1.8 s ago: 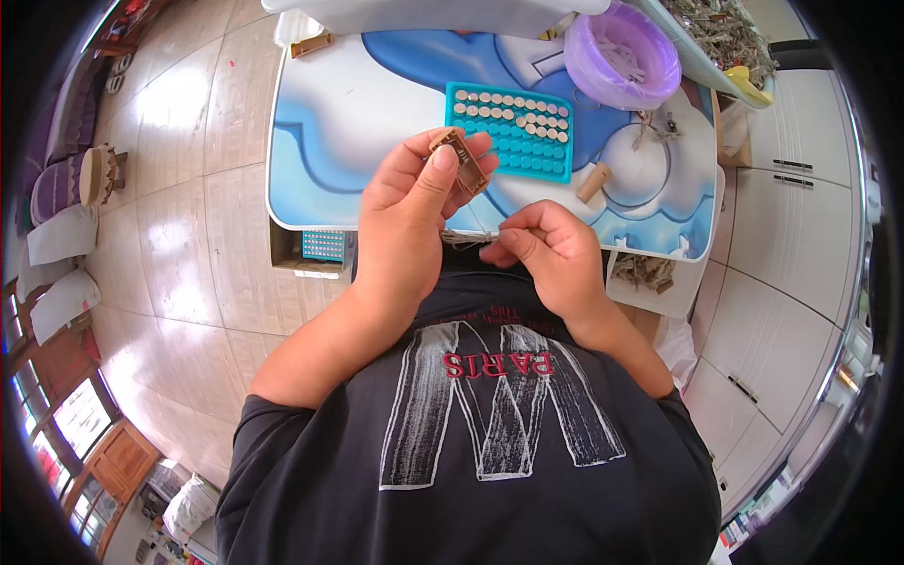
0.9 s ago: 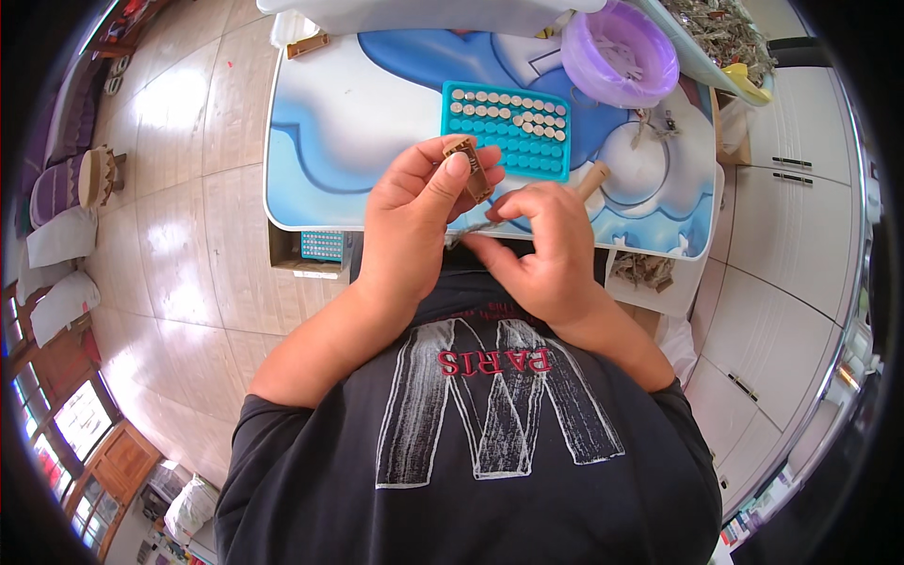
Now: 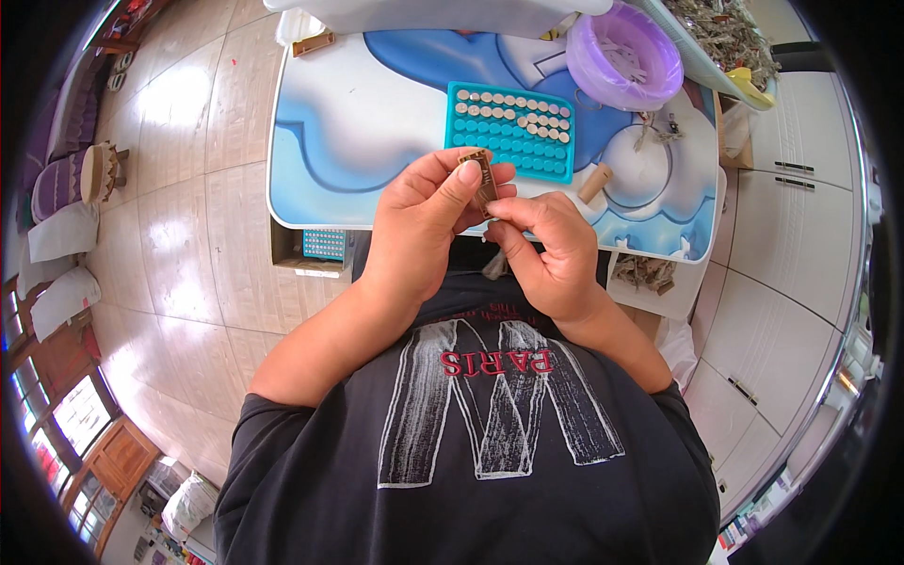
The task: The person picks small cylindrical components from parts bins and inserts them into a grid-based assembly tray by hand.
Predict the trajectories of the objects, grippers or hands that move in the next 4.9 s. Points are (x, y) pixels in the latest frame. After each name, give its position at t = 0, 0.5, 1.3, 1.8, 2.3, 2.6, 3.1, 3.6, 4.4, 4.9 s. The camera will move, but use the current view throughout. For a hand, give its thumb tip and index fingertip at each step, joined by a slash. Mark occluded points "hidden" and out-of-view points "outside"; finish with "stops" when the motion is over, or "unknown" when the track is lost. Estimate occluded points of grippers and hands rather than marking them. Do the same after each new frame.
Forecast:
brown casing half with LED string: (482, 181) (488, 207) (482, 202) stops
silver button battery: (564, 137) (564, 137) (567, 135) (506, 173) (487, 182) (490, 180) hidden hidden hidden hidden
silver button battery: (554, 134) (554, 134) (554, 134) (554, 134) (554, 134) (554, 133) (486, 179) (490, 179) hidden hidden
silver button battery: (542, 131) (542, 131) (542, 131) (542, 131) (542, 131) (542, 131) (542, 131) (543, 131) (483, 175) hidden
left hand: (463, 159)/(485, 157) (476, 181)/(499, 182) (471, 176)/(493, 181) (470, 171)/(492, 176) (473, 174)/(494, 177) stops
right hand: (496, 226)/(497, 212) (515, 200)/(519, 181) (581, 136)/(584, 128) (521, 176)/(531, 170) (529, 169)/(533, 156) (559, 141)/(564, 131) (496, 187)/(508, 181) (552, 136)/(557, 127) (495, 186)/(498, 173) (581, 205)/(611, 156)

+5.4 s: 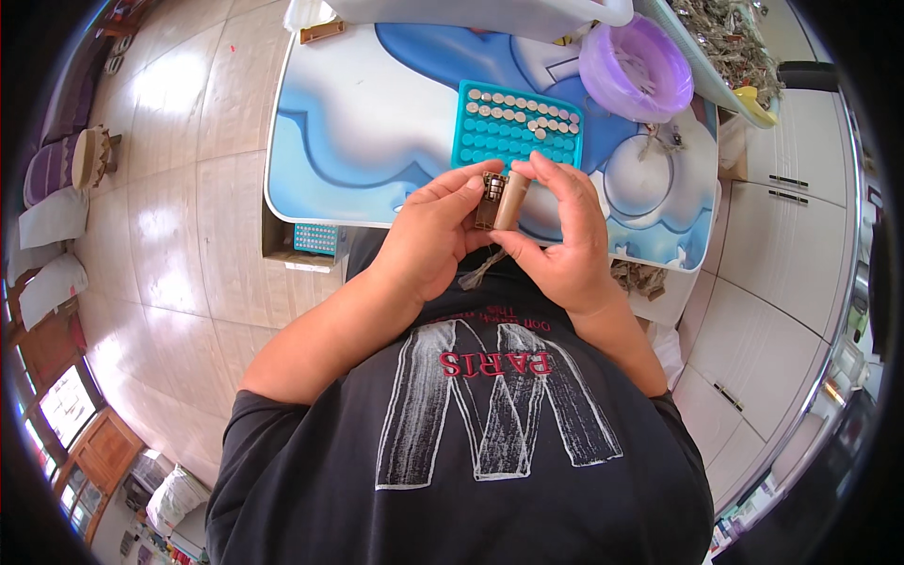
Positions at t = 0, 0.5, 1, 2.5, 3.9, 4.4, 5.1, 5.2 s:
brown casing half with LED string: (489, 202) (487, 201) (497, 195) (535, 209) (513, 214) (507, 205) (522, 213) (523, 214)
tan cork-shaped cover: (511, 202) (497, 199) (501, 192) (541, 206) (517, 210) (511, 203) (528, 212) (529, 212)
clear plastic pull tab: hidden hidden hidden hidden hidden (596, 176) (566, 209) (562, 211)
left hand: (471, 174)/(495, 165) (482, 184)/(508, 169) (506, 198)/(512, 171) (534, 220)/(524, 218) (513, 188)/(532, 186) (501, 176)/(525, 178) (513, 181)/(540, 188) (513, 182)/(539, 188)
right hand: (501, 233)/(531, 159) (496, 233)/(514, 158) (499, 227)/(521, 164) (569, 202)/(553, 182) (671, 66)/(667, 56) (616, 196)/(603, 172) (584, 215)/(582, 198) (577, 218)/(577, 201)

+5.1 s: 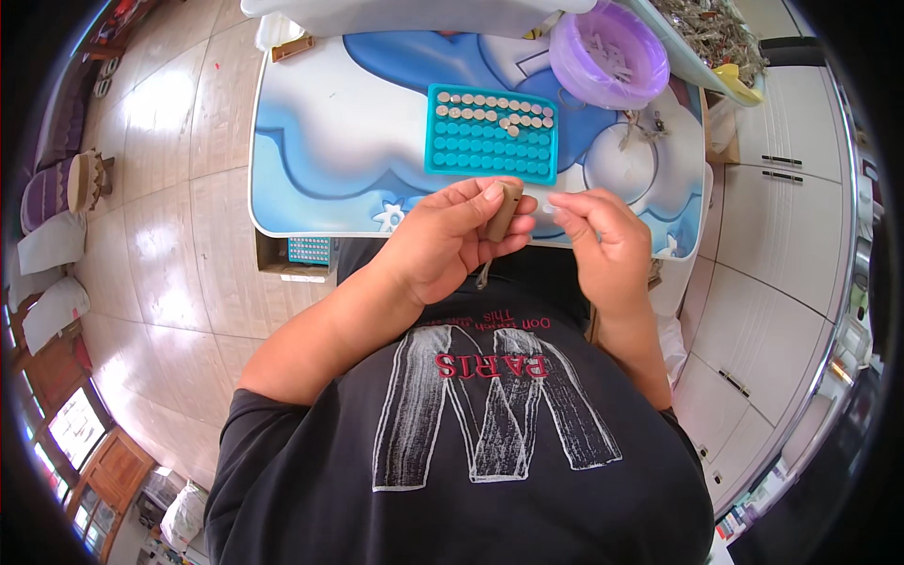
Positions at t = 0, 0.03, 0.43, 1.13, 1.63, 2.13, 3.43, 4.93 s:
brown casing half with LED string: (501, 213) (502, 214) (497, 212) (503, 216) (503, 219) (508, 209) (554, 223) hidden
tan cork-shaped cover: (504, 212) (505, 212) (498, 211) (505, 215) (505, 218) (509, 206) (556, 220) hidden
clear plastic pull tab: (547, 206) (542, 208) (518, 205) (523, 204) (523, 208) (526, 215) hidden hidden
left hand: (490, 182)/(518, 186) (489, 182)/(518, 186) (488, 181)/(515, 193) (496, 184)/(519, 195) (497, 186)/(522, 195) (512, 207)/(524, 185) (534, 233)/(537, 206) outside
right hand: (566, 211)/(563, 194) (557, 214)/(557, 197) (535, 215)/(527, 192) (534, 216)/(543, 206) (531, 218)/(541, 212) (542, 220)/(548, 211) (589, 219)/(576, 202) (704, 237)/(703, 231)

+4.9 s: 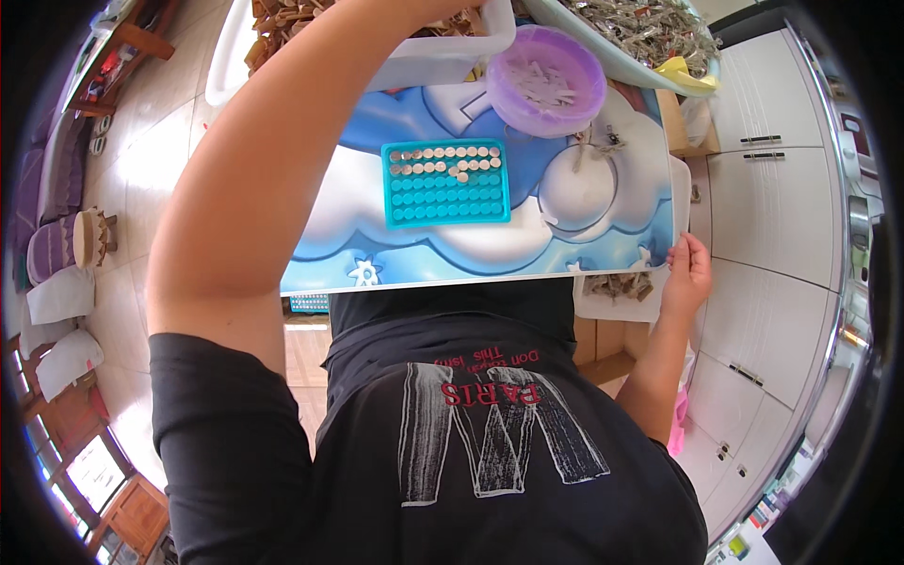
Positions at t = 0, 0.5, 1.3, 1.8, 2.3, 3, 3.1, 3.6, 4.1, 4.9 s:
LED string with circuit board: (599, 144) (599, 144) (635, 173) (523, 225) (489, 238) (481, 234) (487, 219) (534, 219) (497, 263) (447, 276)
left hand: outside (463, 23)/(445, 16) (592, 193)/(590, 162) (512, 206)/(515, 210) (473, 220)/(475, 226) (470, 231)/(480, 220) (466, 233)/(481, 221) (423, 157)/(407, 169) outside (427, 234)/(441, 225)
right hand: (683, 240)/(682, 234) (661, 223)/(661, 215) (637, 181)/(632, 177) (537, 240)/(547, 211) (500, 247)/(508, 230) (498, 233)/(501, 225) (505, 218)/(511, 211) (540, 209)/(547, 205) (511, 247)/(517, 241) (463, 258)/(465, 252)

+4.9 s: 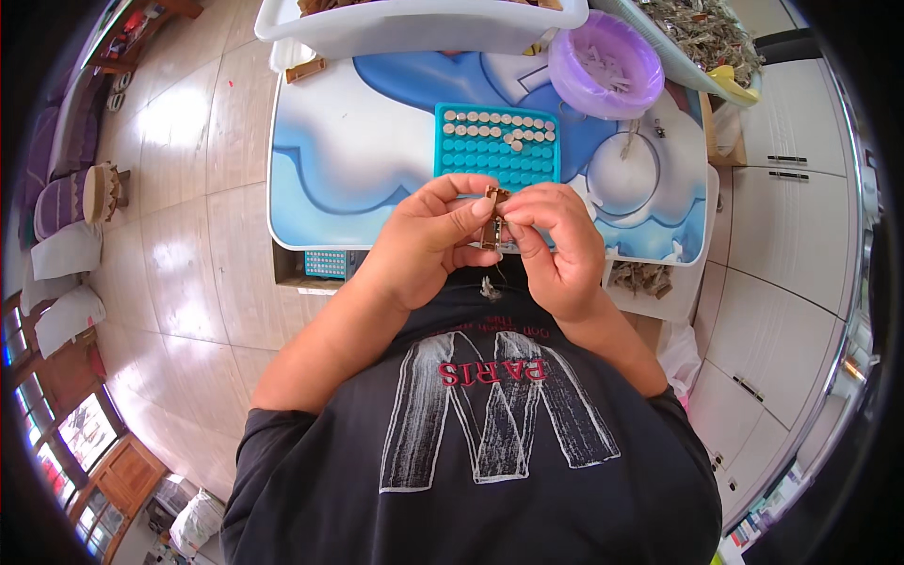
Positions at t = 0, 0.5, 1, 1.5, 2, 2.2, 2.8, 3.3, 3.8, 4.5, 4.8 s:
LED string with circuit board: (494, 240) (486, 280) (488, 283) (483, 283) (482, 249) (485, 249) (476, 256) (461, 258) (462, 254) stops
brown casing half: (493, 218) (496, 229) (494, 228) (497, 235) (483, 208) (481, 207) (477, 203) (472, 218) (474, 209) stops
silver button battery: (516, 145) (516, 145) (516, 145) (516, 145) (516, 145) (516, 145) (516, 145) (516, 145) (499, 173) (482, 196) (478, 196)
silver button battery: (508, 138) (508, 138) (508, 138) (508, 138) (508, 138) (508, 138) (508, 138) (508, 138) (508, 138) (509, 135) (499, 160)
left hand: (476, 196)/(489, 189) (482, 209)/(507, 191) (485, 207)/(506, 198) (495, 212)/(515, 206) (472, 192)/(483, 184) (469, 188)/(479, 179) (465, 191)/(476, 181) (465, 199)/(481, 191) (463, 189)/(482, 183) stops
right hand: (512, 223)/(517, 217) (514, 210)/(518, 203) (508, 230)/(515, 202) (515, 220)/(521, 208) (497, 242)/(513, 234) (503, 241)/(513, 236) (490, 248)/(489, 231) (518, 185)/(518, 168) (506, 179)/(518, 171) (516, 143)/(517, 132) (506, 162)/(516, 156)

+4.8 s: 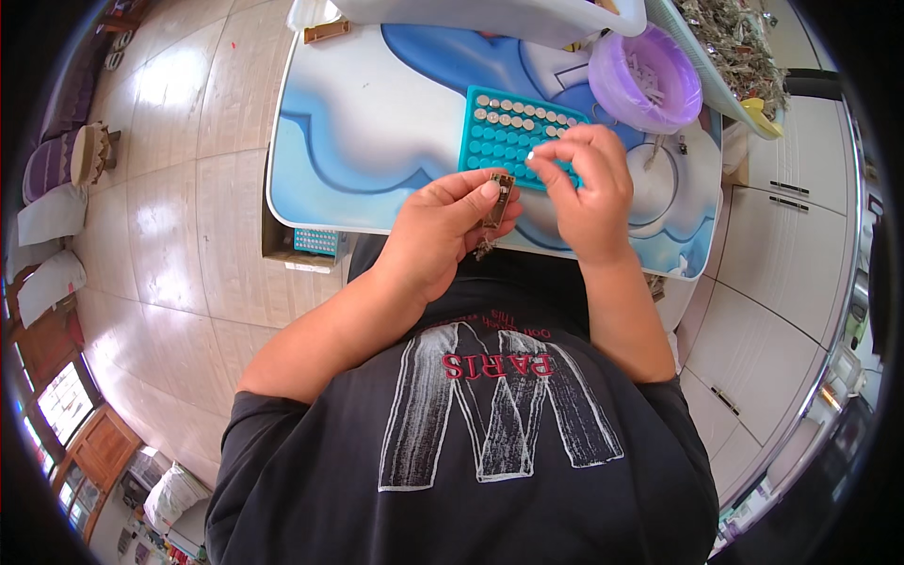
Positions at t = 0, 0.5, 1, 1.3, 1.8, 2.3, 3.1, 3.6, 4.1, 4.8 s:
LED string with circuit board: (484, 246) (486, 246) (483, 247) (486, 248) (481, 248) (452, 260) (492, 273) (508, 285) (509, 284) (515, 252)
brown casing half: (497, 201) (500, 201) (496, 200) (497, 204) (489, 201) (452, 214) (499, 221) (529, 241) (526, 242) (519, 214)
tan cork-shaped cover: (326, 31) (326, 31) (326, 31) (326, 31) (326, 31) (312, 32) (627, 200) (624, 231) (558, 234) (533, 290)
silver button battery: (531, 155) (507, 186) hidden hidden hidden hidden hidden hidden hidden hidden
silver button battery: (551, 130) (551, 130) (533, 152) (507, 183) hidden hidden hidden hidden hidden hidden
left hand: (491, 180)/(508, 177) (491, 179)/(507, 176) (490, 176)/(508, 179) (493, 181)/(511, 177) (485, 179)/(506, 175) (445, 186)/(466, 189) (498, 192)/(515, 183) (537, 214)/(551, 212) (531, 214)/(546, 216) (518, 184)/(530, 184)
right hand: (538, 158)/(551, 154) (526, 181)/(529, 168) (544, 155)/(553, 149) (515, 188)/(532, 183) (511, 186)/(514, 181) (352, 59)/(327, 40) (620, 198)/(629, 184) (641, 215)/(637, 196) (557, 247)/(567, 201) (528, 323)/(546, 255)

